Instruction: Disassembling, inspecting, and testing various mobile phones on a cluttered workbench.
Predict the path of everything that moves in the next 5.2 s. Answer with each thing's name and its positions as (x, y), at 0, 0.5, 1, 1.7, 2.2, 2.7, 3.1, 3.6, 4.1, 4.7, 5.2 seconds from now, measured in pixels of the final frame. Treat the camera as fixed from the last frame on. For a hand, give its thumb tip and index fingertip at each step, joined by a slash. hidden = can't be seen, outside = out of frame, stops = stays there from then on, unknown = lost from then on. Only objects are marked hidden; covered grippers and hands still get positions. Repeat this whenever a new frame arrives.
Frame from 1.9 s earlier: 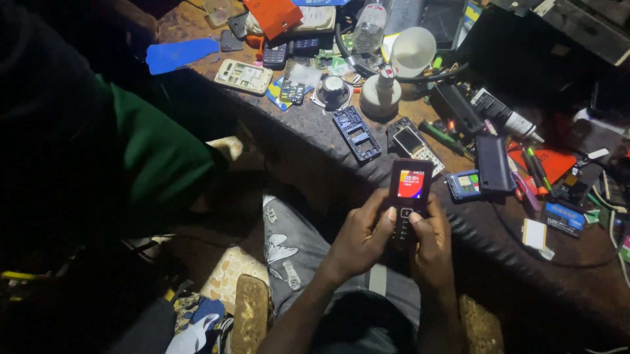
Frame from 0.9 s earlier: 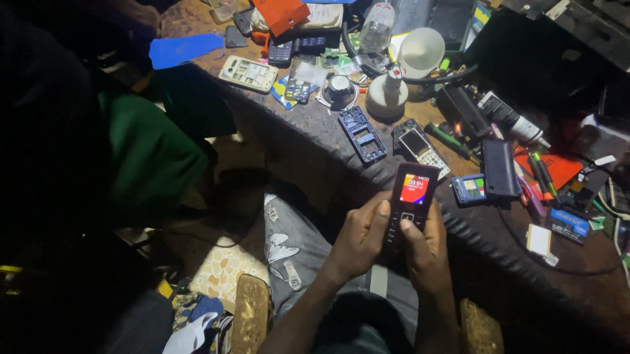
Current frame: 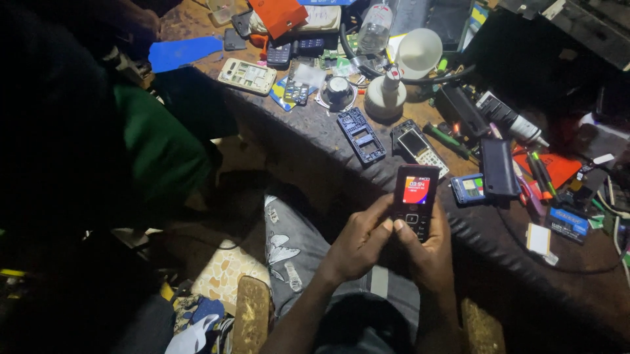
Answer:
red keypad phone with black front: (413, 206) (409, 203) (406, 204) (406, 203) (405, 203) (407, 205) (405, 205) (404, 202) (378, 202) (388, 198) (396, 196)
red phone battery: hidden hidden hidden hidden hidden hidden hidden hidden (375, 217) (382, 214) (404, 208)
left hand: (393, 222)/(407, 201) (396, 216)/(405, 197) (386, 206)/(402, 204) (385, 205)/(401, 194) (386, 205)/(401, 198) (386, 205)/(401, 203) (385, 206)/(401, 203) (393, 210)/(398, 191) (364, 194)/(407, 182) (375, 191)/(404, 200) (371, 184)/(416, 218)
right hand: (400, 223)/(408, 191) (400, 225)/(411, 189) (395, 226)/(404, 189) (409, 220)/(405, 191) (408, 220)/(404, 187) (407, 223)/(409, 189) (405, 223)/(405, 189) (402, 220)/(410, 187) (396, 224)/(388, 206) (392, 201)/(391, 199) (424, 191)/(420, 187)

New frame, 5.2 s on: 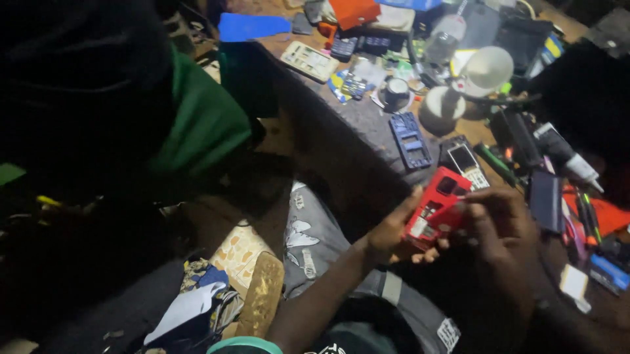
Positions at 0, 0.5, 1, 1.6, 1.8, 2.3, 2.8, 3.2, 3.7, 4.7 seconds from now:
red keypad phone with black front: (437, 206) (441, 216) (440, 215) (442, 220) (442, 220) (444, 225) (443, 226) (449, 229) (454, 229) (456, 205)
red phone battery: (450, 217) (483, 217) (442, 281) (439, 284) (439, 284) (488, 257) (447, 241) (440, 244) (441, 245) hidden
left hand: (414, 189)/(453, 232) (419, 195)/(473, 207) (427, 202)/(465, 205) (428, 206)/(469, 208) (427, 204)/(474, 210) (429, 207)/(476, 217) (427, 203)/(458, 234) (431, 216)/(461, 235) (441, 217)/(481, 225) (439, 214)/(437, 182)
right hand: (476, 206)/(472, 201) (511, 211)/(496, 198) (453, 262)/(433, 232) (453, 261)/(436, 231) (454, 265)/(434, 232) (513, 241)/(514, 231) (444, 230)/(455, 215) (454, 234)/(456, 222) (454, 250)/(457, 231) (437, 249)/(446, 212)

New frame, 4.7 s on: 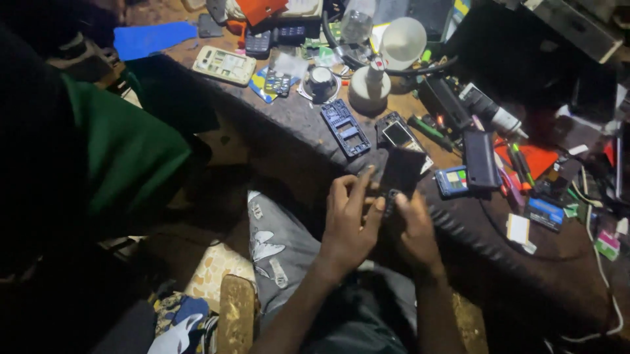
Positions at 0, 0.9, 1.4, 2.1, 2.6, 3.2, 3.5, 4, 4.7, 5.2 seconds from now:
red keypad phone with black front: (399, 184) (381, 147) (383, 147) (379, 151) (381, 152) (380, 148) (383, 149) (381, 146) (381, 150) (379, 145)
left hand: (380, 201)/(372, 167) (472, 318)/(474, 321) (475, 327)/(476, 322) (472, 335)/(468, 326) (472, 340)/(470, 326) (477, 319)/(474, 323) (481, 325)/(482, 326) (482, 324)/(476, 323) (480, 321)/(476, 323) (398, 177)/(395, 154)
right hand: (394, 229)/(396, 189) (385, 156)/(368, 149) (379, 158)/(357, 165) (383, 159)/(364, 153) (385, 160)/(369, 150) (384, 158)/(366, 150) (382, 159)/(361, 162) (383, 155)/(372, 139) (384, 147)/(370, 141) (394, 179)/(397, 141)

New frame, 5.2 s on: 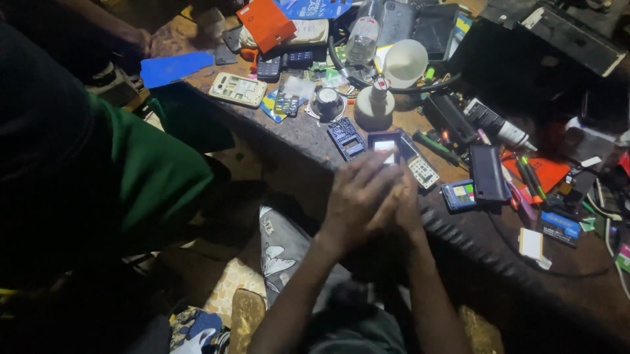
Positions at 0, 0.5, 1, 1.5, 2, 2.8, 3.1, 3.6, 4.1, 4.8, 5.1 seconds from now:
red keypad phone with black front: (385, 162) (381, 167) (381, 168) (384, 171) (380, 172) (361, 184) (348, 192) (363, 198) (385, 223) (398, 220) (398, 220)
red phone battery: hidden hidden hidden hidden hidden hidden hidden (363, 212) (382, 239) (394, 235) (395, 235)
left hand: (402, 194)/(398, 171) (391, 189)/(391, 171) (392, 189)/(394, 173) (343, 174)/(340, 167) (354, 177)/(351, 154) (376, 186)/(356, 170) (356, 183)/(355, 179) (346, 180)/(390, 178) (369, 204)/(422, 199) (382, 198)/(431, 194) (398, 231)/(433, 218)
right hand: (399, 195)/(403, 158) (393, 180)/(387, 164) (395, 175)/(385, 169) (395, 165)/(377, 164) (392, 170)/(374, 160) (380, 203)/(365, 189) (456, 197)/(462, 186) (470, 210)/(481, 191) (481, 210)/(486, 194) (489, 207)/(490, 195) (492, 208)/(490, 198)

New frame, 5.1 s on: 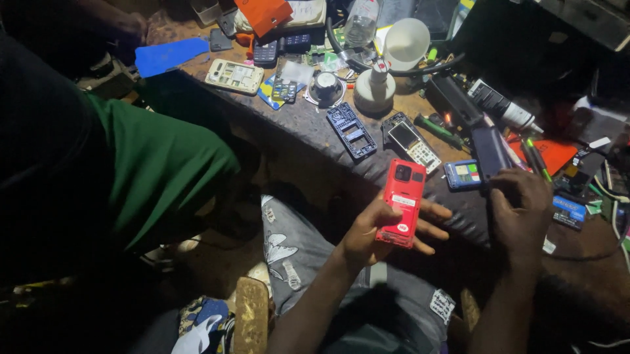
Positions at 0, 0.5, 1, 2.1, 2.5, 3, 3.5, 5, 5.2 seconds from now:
red keypad phone with black front: (401, 203) (399, 191) (392, 192) (401, 208) (396, 207) (394, 208) (394, 213) stops
red phone battery: (398, 217) (398, 206) (390, 207) (398, 221) (392, 222) (426, 258) (399, 286) (457, 230) (448, 221)
dark blue phone back cover: (490, 154) (514, 157) (514, 203) (422, 193) (418, 175) (418, 187) (420, 188) (435, 195) (438, 193)
left hand: (400, 214)/(437, 201) (396, 182)/(410, 173) (379, 174)/(418, 183) (393, 184)/(419, 192) (385, 183)/(414, 188) (378, 182)/(415, 187) (379, 187)/(418, 194) (386, 187)/(417, 188) (385, 186)/(424, 196)
right hand: (497, 190)/(495, 179) (524, 181)/(532, 180) (562, 172)/(568, 148) (425, 170)/(430, 157) (406, 215)/(402, 203) (439, 257)/(436, 236) (406, 282)/(392, 235) (461, 234)/(463, 215) (449, 234)/(446, 210)

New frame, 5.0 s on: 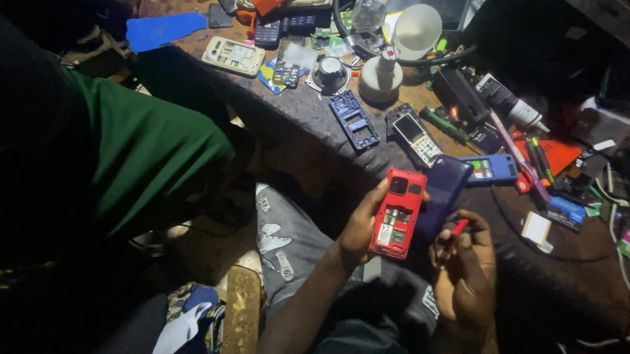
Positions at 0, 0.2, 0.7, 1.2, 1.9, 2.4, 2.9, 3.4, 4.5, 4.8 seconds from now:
red keypad phone with black front: (398, 213) (397, 213) (400, 210) (404, 214) (406, 215) (404, 219) (417, 234) (405, 227) (402, 218) (402, 211)
red phone battery: (457, 230) (448, 221) (430, 218) (434, 223) (400, 231) (401, 235) (410, 250) (399, 243) (402, 230) (402, 226)
dark blue phone back cover: (442, 195) (440, 193) (439, 188) (447, 188) (449, 190) (441, 200) (442, 208) (437, 215) (409, 221) (439, 217)
left hand: (388, 183)/(420, 185) (386, 181)/(426, 194) (391, 180)/(426, 197) (394, 183)/(429, 196) (395, 186)/(428, 200) (391, 188)/(430, 206) (414, 207)/(423, 232) (397, 199)/(428, 214) (385, 190)/(428, 194) (380, 181)/(426, 193)
right hand: (461, 235)/(463, 215) (449, 234)/(447, 209) (445, 215)/(455, 204) (451, 215)/(453, 210) (410, 226)/(413, 211) (456, 230)/(477, 210) (441, 228)/(453, 199) (427, 236)/(452, 203) (395, 239)/(424, 205) (440, 247)/(444, 213)

